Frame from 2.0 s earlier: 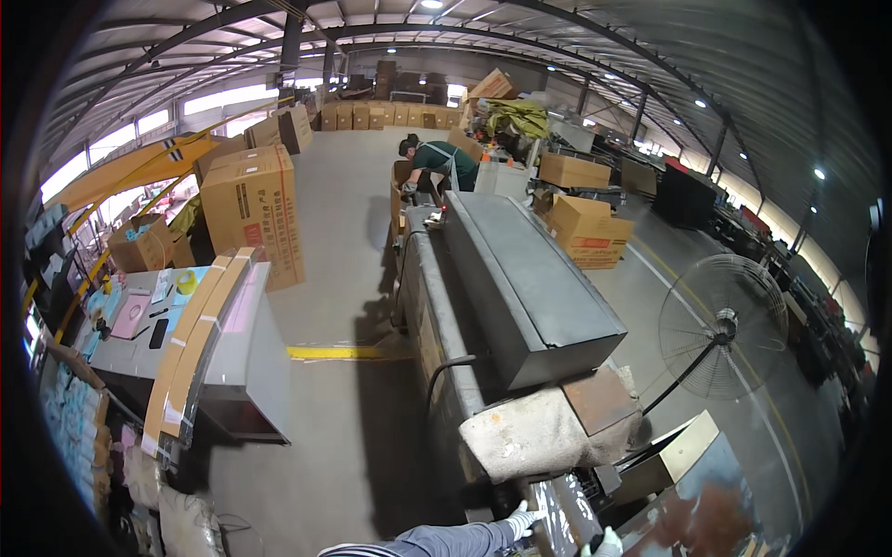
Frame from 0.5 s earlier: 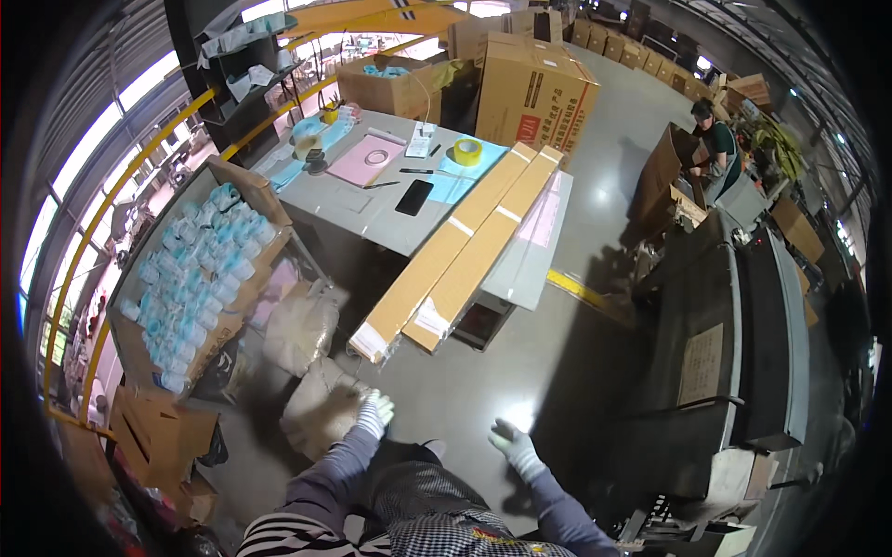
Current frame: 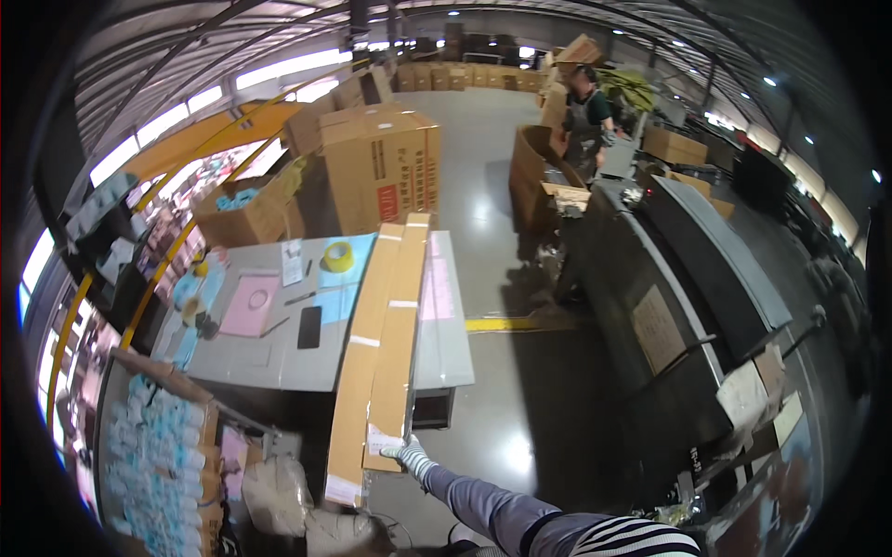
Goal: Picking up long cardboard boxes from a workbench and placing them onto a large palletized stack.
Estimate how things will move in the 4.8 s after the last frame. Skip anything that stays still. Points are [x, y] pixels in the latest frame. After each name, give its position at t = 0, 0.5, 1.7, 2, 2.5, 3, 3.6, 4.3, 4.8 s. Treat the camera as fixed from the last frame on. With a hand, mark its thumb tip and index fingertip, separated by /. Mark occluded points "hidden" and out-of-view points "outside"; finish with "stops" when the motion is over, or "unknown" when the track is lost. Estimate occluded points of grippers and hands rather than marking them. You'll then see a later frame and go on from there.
long plastic-wrapped cardboard box: [400, 327] [479, 385] [737, 511] [751, 491] [770, 463] [734, 517] outside outside [703, 526]
left hand: [402, 548]/[404, 548] [472, 405]/[488, 394] [719, 553]/[714, 550] [726, 543]/[723, 545] [753, 519]/[748, 522] [745, 536]/[739, 536] outside outside outside
right hand: [388, 446]/[405, 429] [599, 556]/[588, 524] outside outside [735, 556]/[734, 554] outside unknown

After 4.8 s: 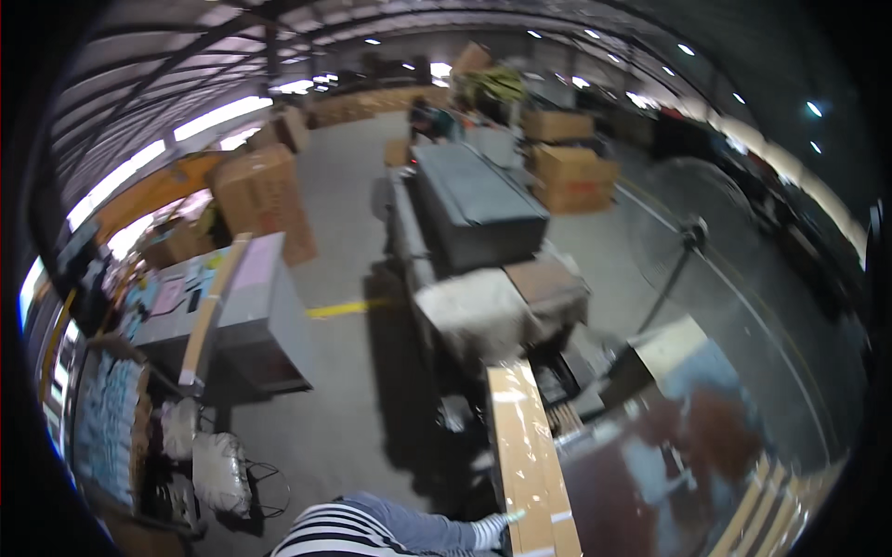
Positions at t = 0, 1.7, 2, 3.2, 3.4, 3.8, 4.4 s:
long plastic-wrapped cardboard box: [520, 471] [546, 458] [542, 472] [550, 441] [558, 418] hidden hidden
left hand: [524, 514]/[531, 521] [545, 503]/[554, 508] [542, 487]/[545, 498] [417, 440]/[422, 444] [446, 422]/[447, 433] [509, 432]/[496, 444] [541, 503]/[523, 510]
right hand: outside outside/[580, 551] outside/[585, 555] [560, 491]/[564, 494] [534, 455]/[553, 450] [532, 517]/[542, 515] [512, 545]/[522, 546]

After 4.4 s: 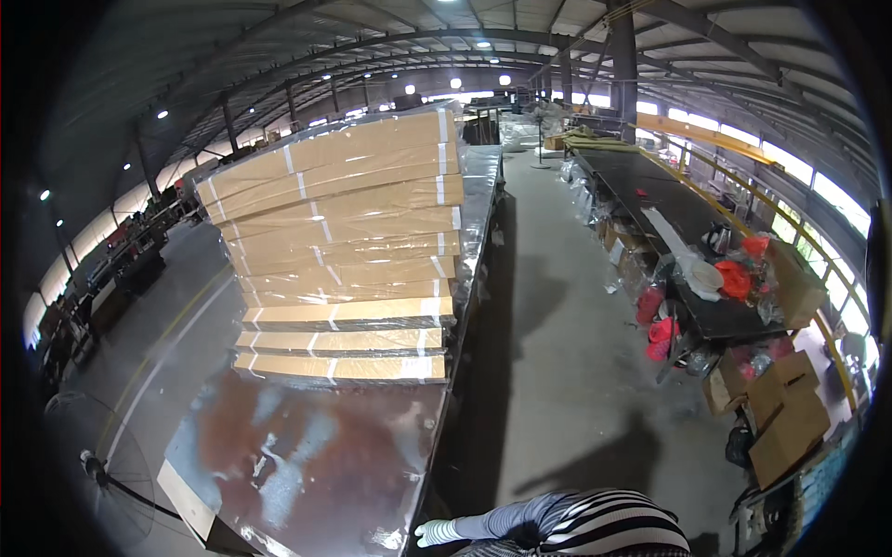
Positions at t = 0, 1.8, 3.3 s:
right hand: [420, 545]/[415, 536] outside outside

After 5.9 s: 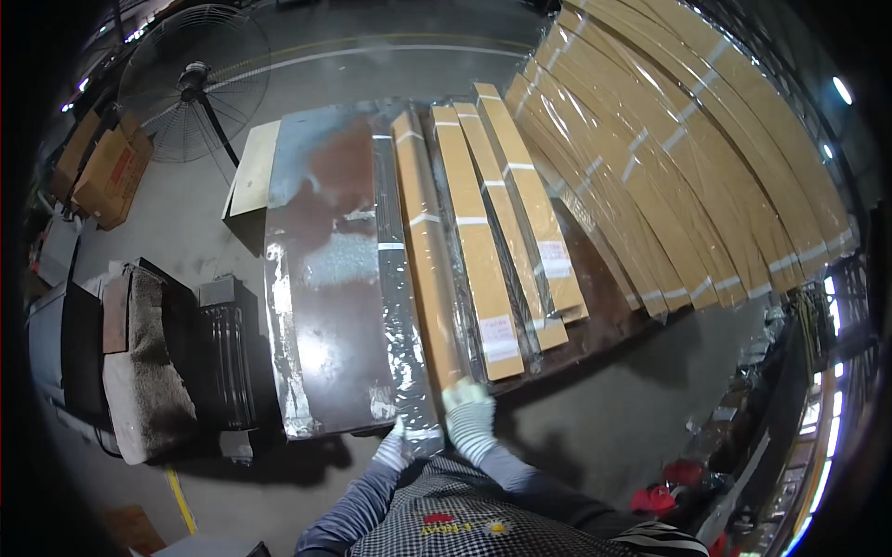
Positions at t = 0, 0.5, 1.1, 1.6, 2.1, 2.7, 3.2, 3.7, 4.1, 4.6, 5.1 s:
long plastic-wrapped cardboard box: [396, 278] [439, 273] [459, 277] [342, 367] [194, 412] stops
long plastic-wrapped cardboard box: [429, 258] [431, 285] [431, 285] [406, 307] [241, 356] stops
long plastic-wrapped cardboard box: [507, 223] [506, 229] [494, 248] [472, 231] stops
left hand: [392, 412]/[421, 414] [417, 426]/[417, 424] [425, 424]/[426, 421] [427, 421]/[433, 424] [330, 438]/[341, 435] [324, 430]/[332, 427] [324, 429]/[329, 427] [328, 426]/[331, 421] [332, 420]/[335, 415] [329, 426]/[334, 423] [331, 427]/[336, 426]
right hand: [449, 406]/[452, 383] [523, 344]/[554, 324] [499, 375]/[502, 366] [423, 376]/[432, 351] [443, 328]/[451, 311] [458, 324]/[470, 304] [446, 345]/[463, 316] [439, 355]/[456, 321] unknown

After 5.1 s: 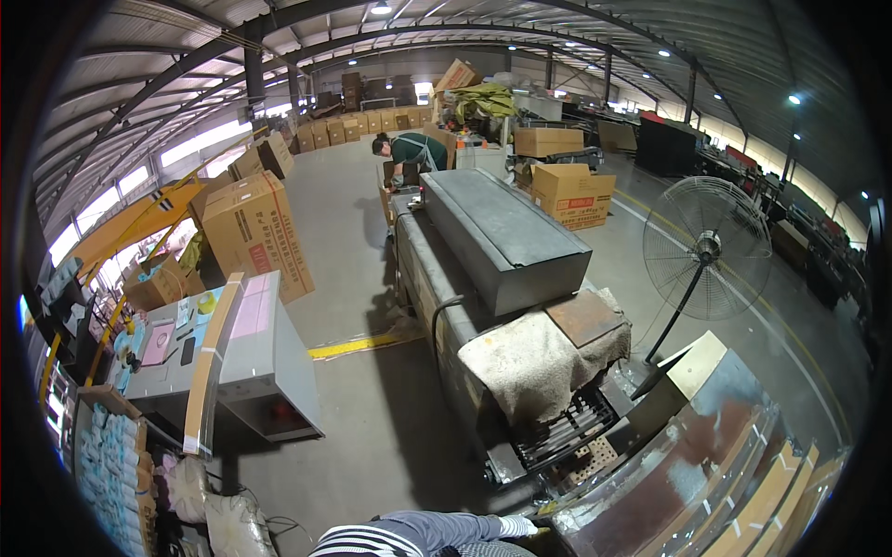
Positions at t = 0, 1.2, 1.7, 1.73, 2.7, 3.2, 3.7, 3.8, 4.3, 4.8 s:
long plastic-wrapped cardboard box: [718, 485] [691, 501] [646, 516] [641, 514] [595, 448] [615, 462] [615, 462] [615, 462] hidden hidden
long plastic-wrapped cardboard box: [736, 490] [703, 508] [661, 513] [657, 510] [617, 440] [633, 452] [633, 452] [633, 452] hidden hidden
long plastic-wrapped cardboard box: [760, 501] [760, 501] [760, 501] [760, 501] [760, 501] [732, 529] [713, 536] [717, 540] [694, 541] [679, 546]
long plastic-wrapped cardboard box: [741, 536] [741, 536] [741, 536] [741, 536] [741, 536] [741, 536] [724, 550] [728, 555] outside outside
left hand: [536, 533]/[533, 535] outside outside outside [541, 453]/[535, 453] [550, 536]/[547, 544] outside outside outside outside
right hand: outside outside outside outside [609, 483]/[620, 465] outside outside outside outside outside

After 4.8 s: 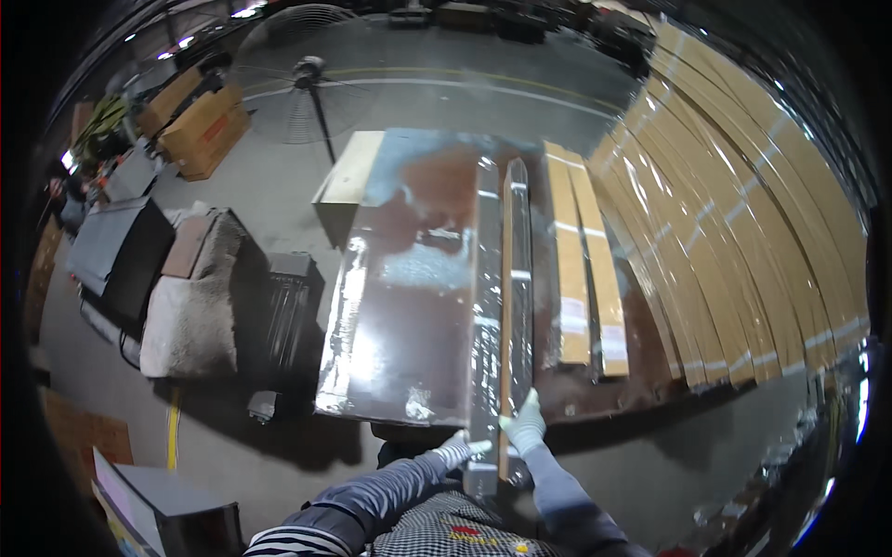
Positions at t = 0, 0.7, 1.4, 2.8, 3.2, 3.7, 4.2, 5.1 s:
long plastic-wrapped cardboard box: [485, 320] [323, 385] [296, 384] hidden hidden hidden hidden hidden
long plastic-wrapped cardboard box: [519, 317] [317, 368] [274, 345] hidden hidden hidden hidden hidden
long plastic-wrapped cardboard box: [569, 253] [569, 253] [569, 253] [541, 308] [525, 328] [500, 336] [351, 380] [300, 346]
long plastic-wrapped cardboard box: [601, 260] [601, 260] [601, 260] [602, 252] [559, 316] [532, 325] [346, 359] [226, 332]
left hand: [490, 447]/[490, 442] [392, 420]/[375, 417] [269, 370]/[285, 364] [496, 426]/[510, 435] [490, 469]/[490, 477] [532, 456]/[530, 458] [432, 414]/[419, 409] [289, 348]/[295, 349]
right hand: [499, 419]/[533, 390] [460, 448]/[449, 411] [325, 363]/[317, 334] [589, 370]/[611, 354] [542, 470]/[564, 449] [538, 431]/[559, 411] [477, 433]/[480, 397] [322, 342]/[314, 314]

